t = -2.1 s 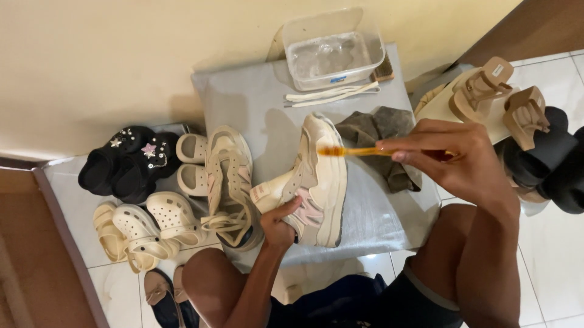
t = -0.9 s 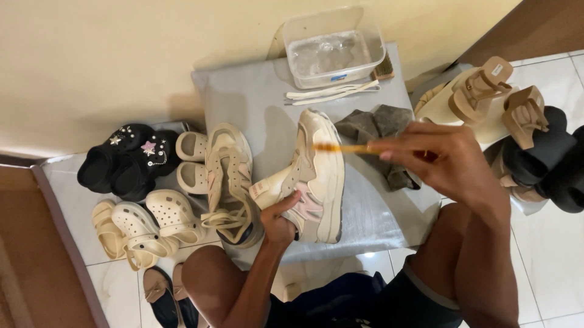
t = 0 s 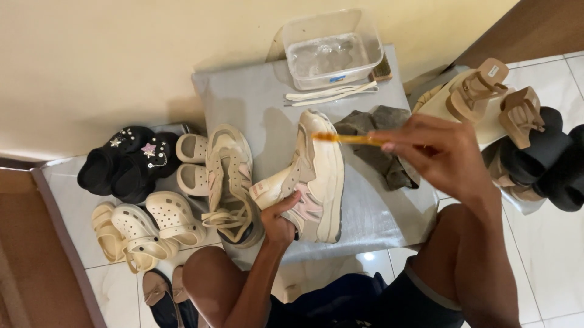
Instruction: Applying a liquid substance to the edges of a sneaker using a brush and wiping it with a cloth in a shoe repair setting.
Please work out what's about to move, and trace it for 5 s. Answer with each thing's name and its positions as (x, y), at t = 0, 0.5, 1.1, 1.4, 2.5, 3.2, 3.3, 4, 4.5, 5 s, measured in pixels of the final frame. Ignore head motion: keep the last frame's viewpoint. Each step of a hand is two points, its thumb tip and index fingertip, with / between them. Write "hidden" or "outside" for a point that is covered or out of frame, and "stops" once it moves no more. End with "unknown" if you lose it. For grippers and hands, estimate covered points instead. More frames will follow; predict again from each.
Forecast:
orange toothbrush: (366, 140) (375, 156) (371, 168) (367, 165) (358, 157) (349, 173) (350, 169) (344, 178) (343, 179) (352, 166)
left hand: (292, 197)/(296, 191) (290, 195)/(296, 191) (292, 189)/(293, 177) (289, 189)/(293, 178) (295, 189)/(296, 171) stops
right hand: (384, 149)/(375, 135) (391, 165)/(378, 149) (387, 173)/(370, 159) (383, 173)/(370, 158) (375, 166)/(361, 151) (364, 184)/(347, 167) (366, 178)/(351, 164) (361, 186)/(345, 172) (361, 182)/(341, 172) (370, 171)/(354, 157)

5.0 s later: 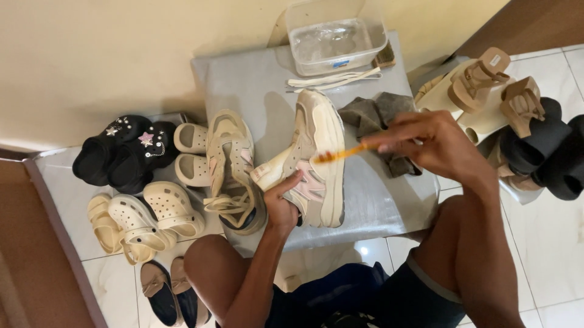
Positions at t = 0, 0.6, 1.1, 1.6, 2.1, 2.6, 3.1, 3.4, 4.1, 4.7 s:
orange toothbrush: (361, 148) (354, 146) (365, 163) (355, 166) (365, 135) (368, 155) (368, 160) (365, 162) (368, 160) (369, 136)
left hand: (299, 173)/(299, 156) (299, 173)/(298, 157) (300, 172)/(300, 155) (297, 173)/(298, 161) (298, 172)/(298, 156) (298, 172)/(296, 156) (294, 172)/(296, 160) (296, 170)/(295, 158) (294, 167)/(295, 157) (294, 151)/(286, 139)
right hand: (380, 153)/(364, 138) (371, 152)/(355, 136) (381, 163)/(363, 156) (376, 166)/(354, 160) (381, 142)/(367, 127) (384, 160)/(368, 148) (384, 167)/(369, 158) (379, 168)/(364, 159) (383, 164)/(368, 156) (380, 145)/(373, 132)

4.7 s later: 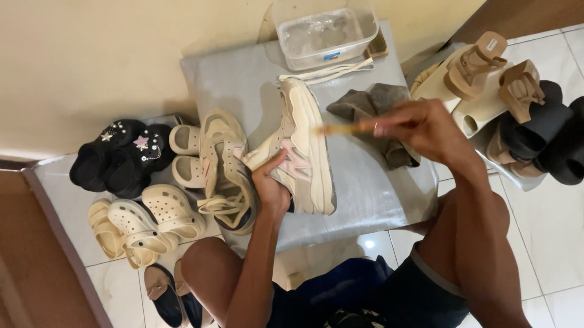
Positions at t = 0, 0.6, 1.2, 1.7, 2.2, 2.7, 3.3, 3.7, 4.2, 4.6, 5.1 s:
orange toothbrush: (360, 128) (362, 108) (364, 141) (358, 162) (360, 173) (361, 154) (361, 158) (361, 179) (358, 170) (358, 189) (361, 165)
left hand: (285, 148)/(277, 137) (289, 154)/(284, 142) (286, 156)/(286, 146) (285, 154)/(282, 142) (288, 147)/(278, 132) (289, 153)/(288, 136) (288, 156)/(286, 138) (288, 155)/(285, 137) (288, 155)/(285, 138) (289, 157)/(285, 140) (290, 158)/(288, 141)
right hand: (371, 137)/(363, 125) (374, 121)/(363, 109) (378, 146)/(363, 131) (376, 170)/(357, 159) (372, 179)/(359, 168) (375, 163)/(362, 148) (380, 165)/(363, 152) (380, 186)/(362, 174) (375, 176)/(358, 166) (377, 192)/(357, 181) (379, 169)/(362, 158)

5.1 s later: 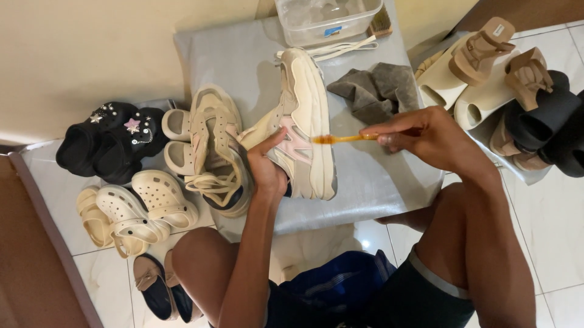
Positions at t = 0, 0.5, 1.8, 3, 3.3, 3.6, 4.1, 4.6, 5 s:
orange toothbrush: (361, 138) (357, 168) (358, 151) (364, 154) (364, 158) (364, 154) (368, 165) (366, 163) (365, 150)
right hand: (380, 142)/(363, 130) (376, 172)/(355, 160) (378, 153)/(359, 144) (385, 158)/(365, 147) (384, 162)/(366, 150) (387, 156)/(368, 146) (387, 168)/(368, 158) (386, 165)/(367, 155) (389, 155)/(369, 143)

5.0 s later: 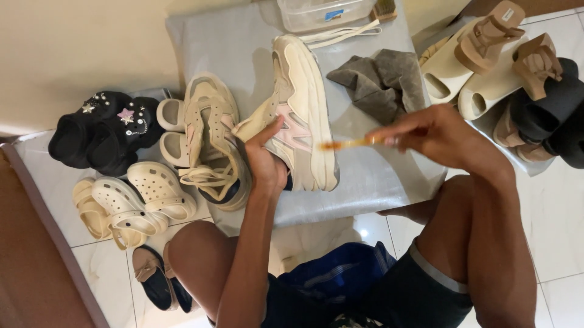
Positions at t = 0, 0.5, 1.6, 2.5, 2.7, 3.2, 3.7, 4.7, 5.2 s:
orange toothbrush: (367, 141) (365, 152) (370, 160) (369, 159) (368, 160) (363, 166) (361, 162) (361, 157) (361, 146)
right hand: (392, 147)/(371, 133) (385, 155)/(367, 144) (389, 162)/(370, 152) (392, 162)/(369, 151) (393, 160)/(367, 151) (383, 167)/(356, 158) (381, 161)/(358, 154) (382, 159)/(360, 149) (383, 149)/(362, 134)

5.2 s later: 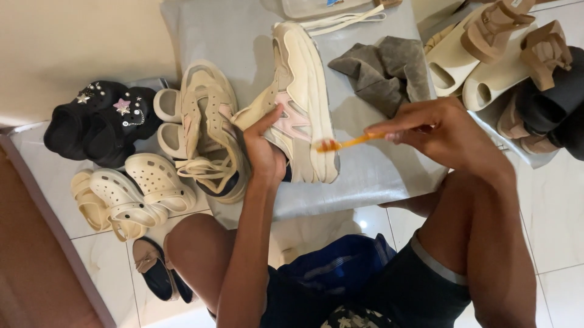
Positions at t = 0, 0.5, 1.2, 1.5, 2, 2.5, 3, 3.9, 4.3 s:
orange toothbrush: (364, 138) (373, 164) (358, 151) (355, 155) (362, 147) (356, 161) (360, 158) (374, 163) (376, 145)
right hand: (386, 141)/(365, 126) (397, 164)/(373, 156) (379, 158)/(357, 146) (377, 159)/(355, 149) (384, 153)/(362, 138) (377, 165)/(353, 153) (384, 161)/(360, 151) (397, 162)/(374, 154) (401, 151)/(379, 135)

